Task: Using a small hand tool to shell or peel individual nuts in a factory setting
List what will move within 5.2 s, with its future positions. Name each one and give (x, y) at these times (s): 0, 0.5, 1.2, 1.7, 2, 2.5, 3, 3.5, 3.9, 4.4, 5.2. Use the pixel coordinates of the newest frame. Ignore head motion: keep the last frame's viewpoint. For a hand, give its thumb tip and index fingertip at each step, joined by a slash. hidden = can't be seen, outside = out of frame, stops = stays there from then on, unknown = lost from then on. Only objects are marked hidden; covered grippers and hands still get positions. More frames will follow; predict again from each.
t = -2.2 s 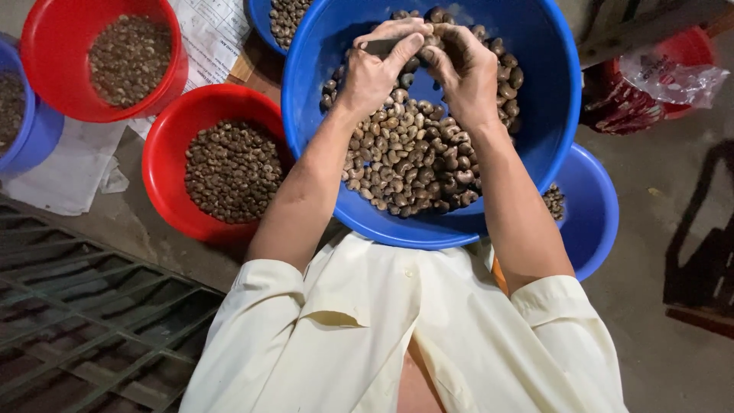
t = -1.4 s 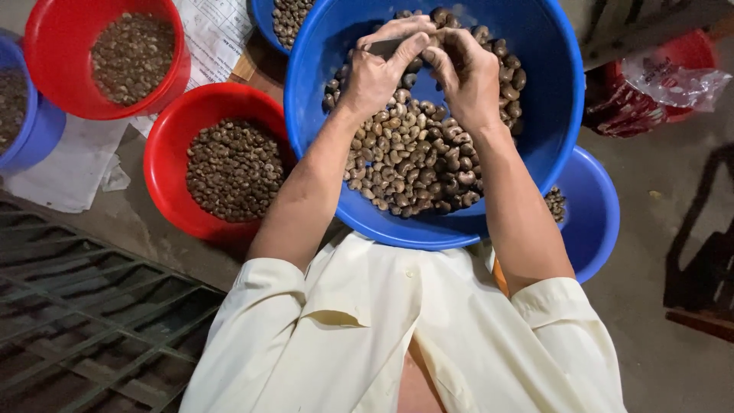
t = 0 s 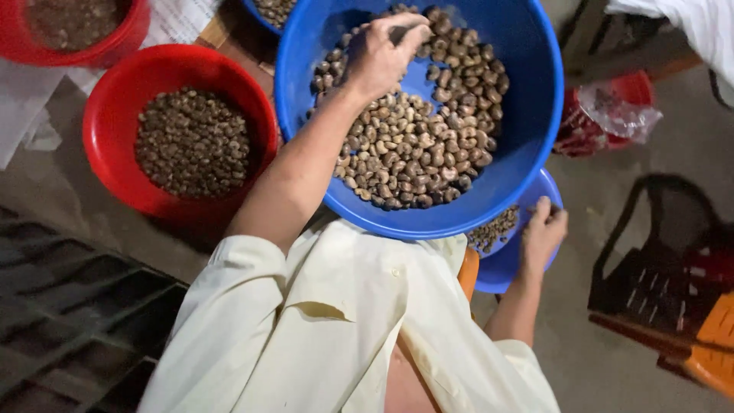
small dark metal knife: (398, 34) (419, 39) (410, 38) (397, 40) (395, 33) (395, 32) (393, 33) (394, 31) (400, 37) stops
brown cashew nut: hidden hidden hidden (434, 46) (440, 36) (440, 35) (439, 42) (443, 35) (443, 42) (458, 36) hidden
left hand: (423, 33)/(427, 22) (437, 39)/(440, 28) (425, 37)/(424, 24) (425, 40)/(430, 30) (435, 32)/(439, 24) (434, 33)/(439, 24) (432, 33)/(438, 22) (433, 35)/(440, 21) (437, 41)/(445, 29) (437, 34)/(444, 20) (426, 39)/(430, 25)
right hand: (548, 198)/(541, 200) (520, 324)/(509, 298) (409, 99)/(403, 79) (422, 60)/(428, 53) (441, 45)/(438, 29) (434, 51)/(439, 25) (429, 52)/(438, 30) (444, 43)/(432, 33) (456, 44)/(432, 46) (473, 36)/(457, 40) (576, 191)/(576, 183)

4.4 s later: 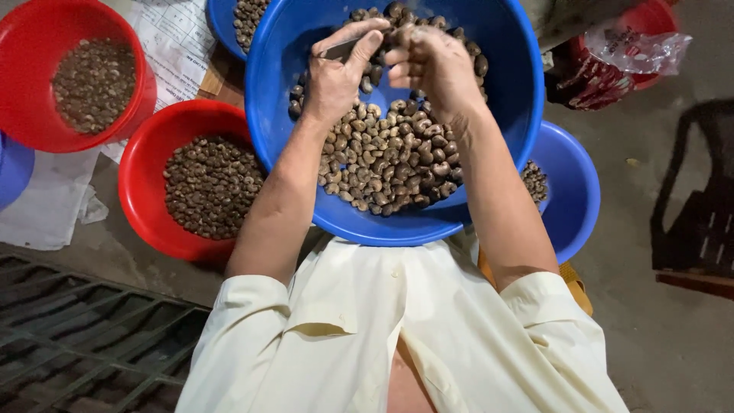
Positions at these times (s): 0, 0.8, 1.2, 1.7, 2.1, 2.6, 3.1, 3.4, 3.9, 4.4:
small dark metal knife: (341, 50) (351, 49) (352, 63) (352, 57) (348, 59) (348, 59) (341, 51) (342, 51) (344, 51) (336, 47)
brown cashew nut: hidden hidden hidden hidden (395, 52) (396, 58) (392, 49) (394, 47) (396, 43) (503, 32)
left hand: (380, 41)/(384, 25) (376, 46)/(378, 31) (375, 55)/(377, 41) (380, 50)/(383, 36) (385, 51)/(391, 37) (386, 52)/(392, 42) (381, 44)/(385, 30) (380, 43)/(384, 29) (383, 44)/(387, 29) (370, 37)/(374, 23)
right hand: (417, 33)/(403, 41) (579, 160)/(579, 151) (419, 101)/(405, 88) (400, 74)/(398, 73) (404, 51)/(397, 41) (397, 58)/(397, 46) (393, 61)/(395, 51) (396, 56)/(398, 43) (402, 50)/(394, 46) (502, 56)/(512, 39)

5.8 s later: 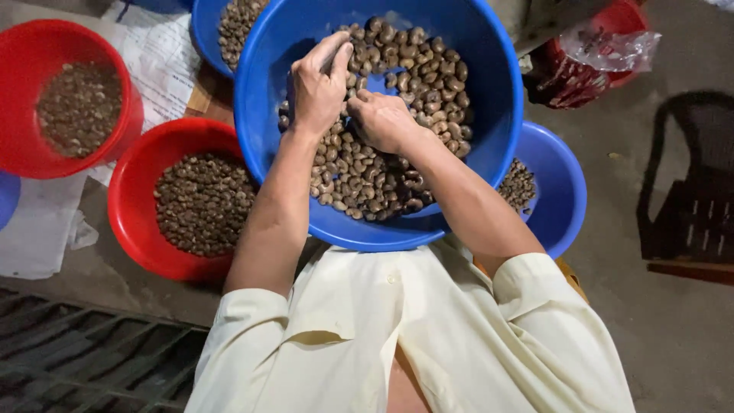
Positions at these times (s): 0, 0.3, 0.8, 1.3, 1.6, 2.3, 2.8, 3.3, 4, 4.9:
brown cashew nut: hidden (372, 62) (377, 52) (374, 50) (374, 54) (376, 52) (377, 52) (381, 52) (521, 45) hidden
left hand: (348, 50)/(345, 32) (363, 56)/(363, 41) (367, 54)/(371, 42) (364, 55)/(369, 42) (364, 54)/(366, 40) (366, 57)/(369, 45) (369, 55)/(371, 43) (368, 53)/(371, 42) (354, 51)/(357, 38) (349, 47)/(345, 32)
right hand: (363, 121)/(357, 106) (376, 64)/(376, 64) (378, 60)/(376, 40) (377, 60)/(375, 40) (374, 62)/(373, 43) (376, 56)/(376, 48) (376, 63)/(379, 49) (381, 55)/(386, 42) (518, 64)/(537, 40) (410, 91)/(398, 70)

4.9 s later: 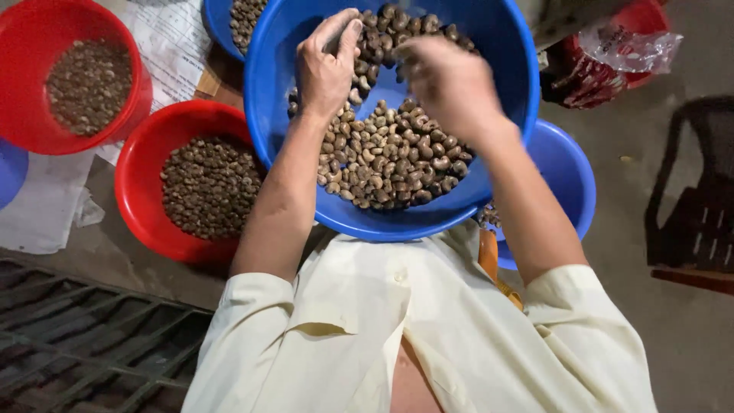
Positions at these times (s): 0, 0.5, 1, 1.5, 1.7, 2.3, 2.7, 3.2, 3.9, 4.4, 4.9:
brown cashew nut: hidden hidden (380, 34) (379, 30) (375, 23) (377, 31) (385, 40) (416, 24) hidden hidden hidden
left hand: (358, 29)/(354, 13) (356, 26)/(354, 12) (370, 31)/(372, 19) (365, 29)/(372, 18) (364, 26)/(368, 12) (367, 29)/(372, 17) (376, 43)/(380, 28) (356, 26)/(358, 17) (353, 28)/(354, 13) (352, 35)/(352, 23) (356, 40)/(353, 24)
right hand: (420, 76)/(408, 54) (367, 104)/(358, 83) (387, 37)/(382, 27) (389, 34)/(381, 24) (391, 33)/(382, 24) (380, 42)/(383, 27) (382, 56)/(398, 1) (407, 38)/(410, 4) (542, 170)/(553, 166) (403, 68)/(398, 52) (377, 91)/(376, 84)

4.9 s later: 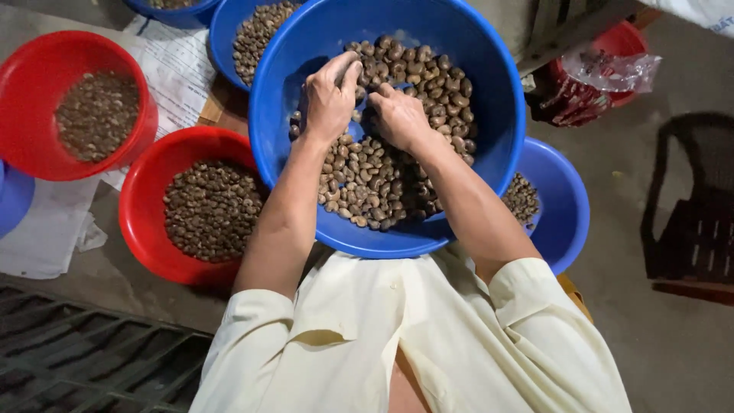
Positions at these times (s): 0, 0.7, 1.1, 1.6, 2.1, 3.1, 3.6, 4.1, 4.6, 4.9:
left hand: (356, 66)/(353, 52) (367, 63)/(371, 52) (364, 61)/(367, 50) (366, 63)/(369, 51) (369, 67)/(374, 54) (351, 64)/(353, 50) (349, 58)/(352, 59) (348, 61)/(347, 51) (365, 68)/(370, 55) (365, 68)/(372, 59)
right hand: (377, 112)/(376, 105) (381, 66)/(383, 44) (372, 73)/(380, 50) (369, 74)/(382, 57) (375, 72)/(376, 69) (547, 168)/(550, 165) (514, 100)/(517, 82) (362, 126)/(352, 115) (378, 74)/(376, 57) (376, 75)/(376, 56)

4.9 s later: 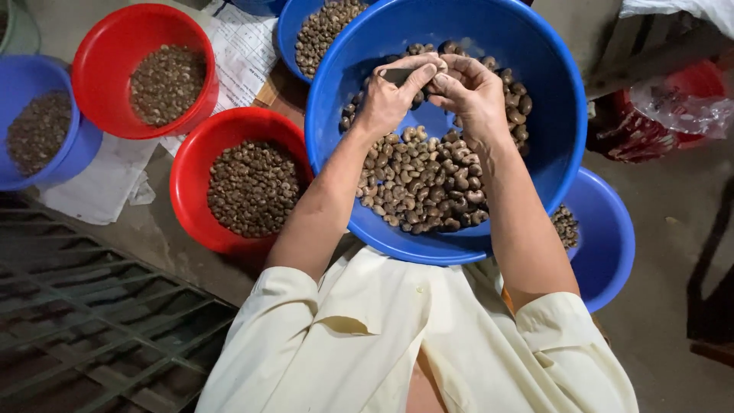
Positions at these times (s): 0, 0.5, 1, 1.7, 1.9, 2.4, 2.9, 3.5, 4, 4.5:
brown cashew nut: (438, 71) (437, 70) (435, 69) (437, 73) (439, 77) (443, 76) (442, 77) (452, 67) (659, 144) hidden
left hand: (431, 69)/(439, 61) (428, 66)/(434, 57) (427, 67)/(432, 58) (429, 68)/(434, 59) (432, 74)/(437, 67) (431, 70)/(438, 66) (429, 70)/(434, 60) (430, 67)/(432, 52) (405, 77)/(398, 90) unknown
right hand: (439, 77)/(441, 59) (436, 79)/(438, 58) (437, 80)/(436, 57) (434, 81)/(436, 57) (432, 82)/(436, 59) (433, 82)/(437, 60) (432, 82)/(433, 68) (471, 63)/(452, 68) (666, 157)/(652, 146) (645, 158)/(644, 148)

